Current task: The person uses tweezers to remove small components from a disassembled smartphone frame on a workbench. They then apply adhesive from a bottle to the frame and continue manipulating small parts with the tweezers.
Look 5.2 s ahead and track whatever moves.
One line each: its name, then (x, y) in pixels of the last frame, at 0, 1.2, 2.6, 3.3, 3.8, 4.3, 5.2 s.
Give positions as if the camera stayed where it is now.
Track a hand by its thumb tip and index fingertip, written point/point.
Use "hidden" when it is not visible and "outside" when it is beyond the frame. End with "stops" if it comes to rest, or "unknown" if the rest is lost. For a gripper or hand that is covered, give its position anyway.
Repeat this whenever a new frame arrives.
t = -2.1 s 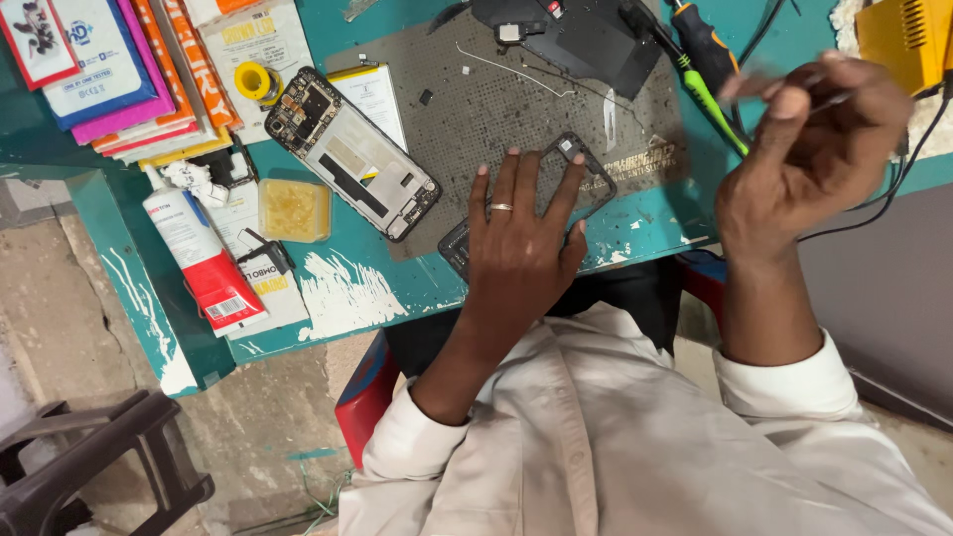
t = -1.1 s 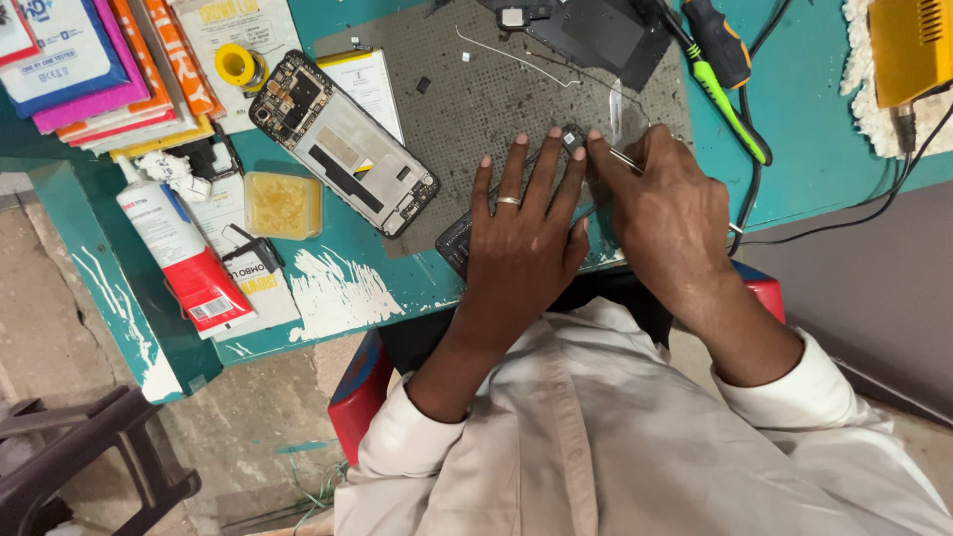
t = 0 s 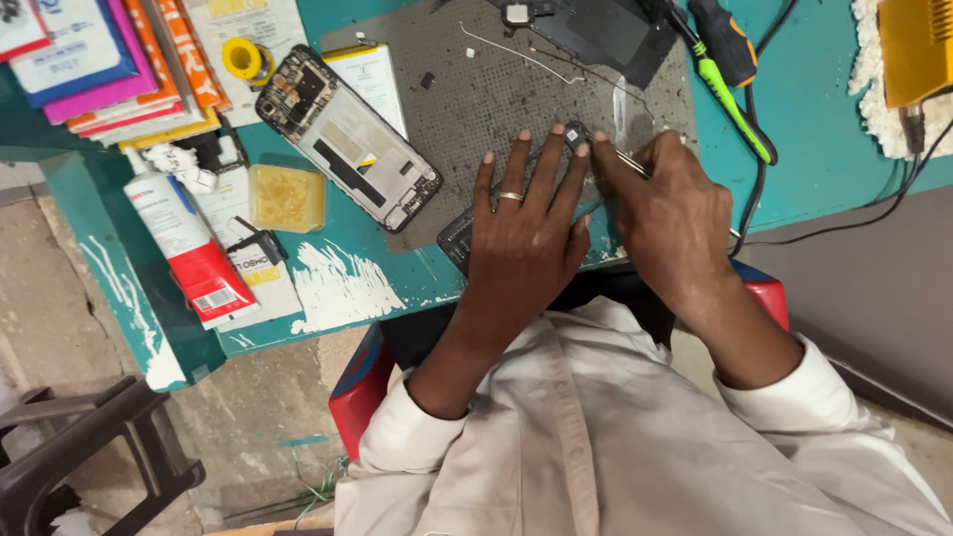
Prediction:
metal tweezers: (642, 170) (634, 162) (642, 140) (642, 137) (647, 141) (644, 180) (642, 185)
right hand: (616, 185)/(594, 136) (599, 170)/(584, 132) (611, 161)/(583, 126) (602, 156)/(586, 128) (624, 161)/(592, 124) (622, 192)/(599, 144) (616, 194)/(596, 151)

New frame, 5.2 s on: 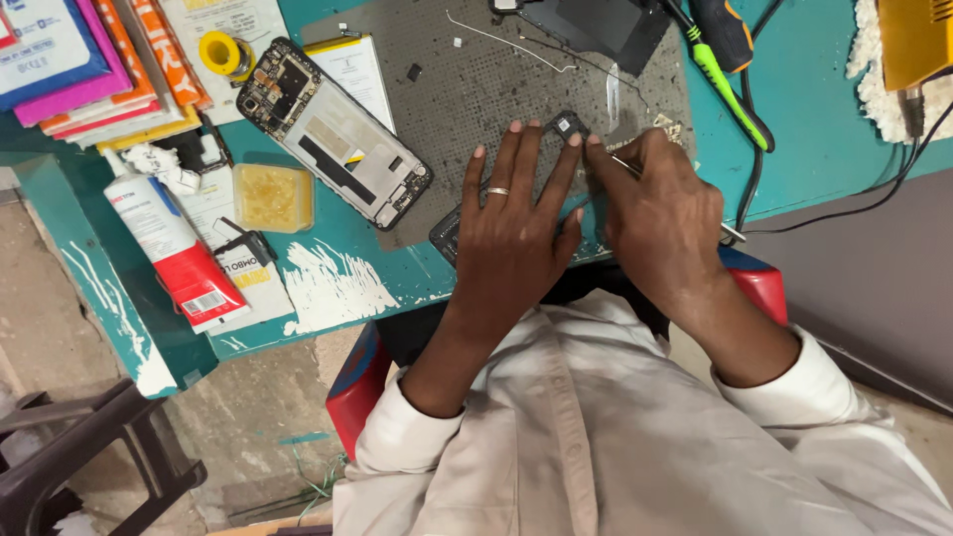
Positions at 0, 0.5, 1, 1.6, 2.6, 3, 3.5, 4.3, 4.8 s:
right hand: (611, 184)/(590, 140) (621, 191)/(597, 141) (621, 191)/(597, 139) (619, 187)/(594, 139) (603, 175)/(587, 129) (627, 151)/(608, 118) (613, 175)/(591, 130) (611, 173)/(592, 130) (595, 164)/(582, 124)

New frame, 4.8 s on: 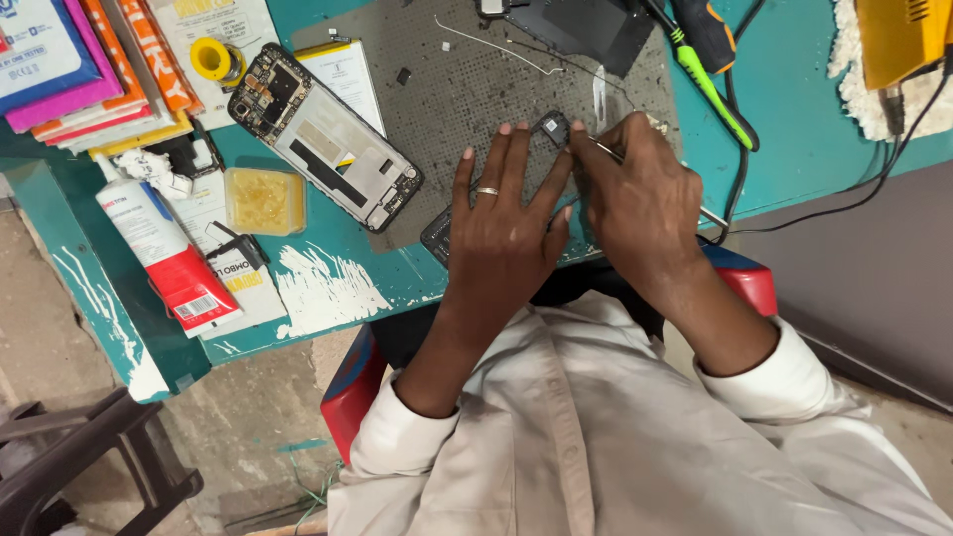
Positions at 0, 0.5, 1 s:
right hand: (587, 166)/(573, 127) (597, 145)/(578, 109) (617, 125)/(605, 101)

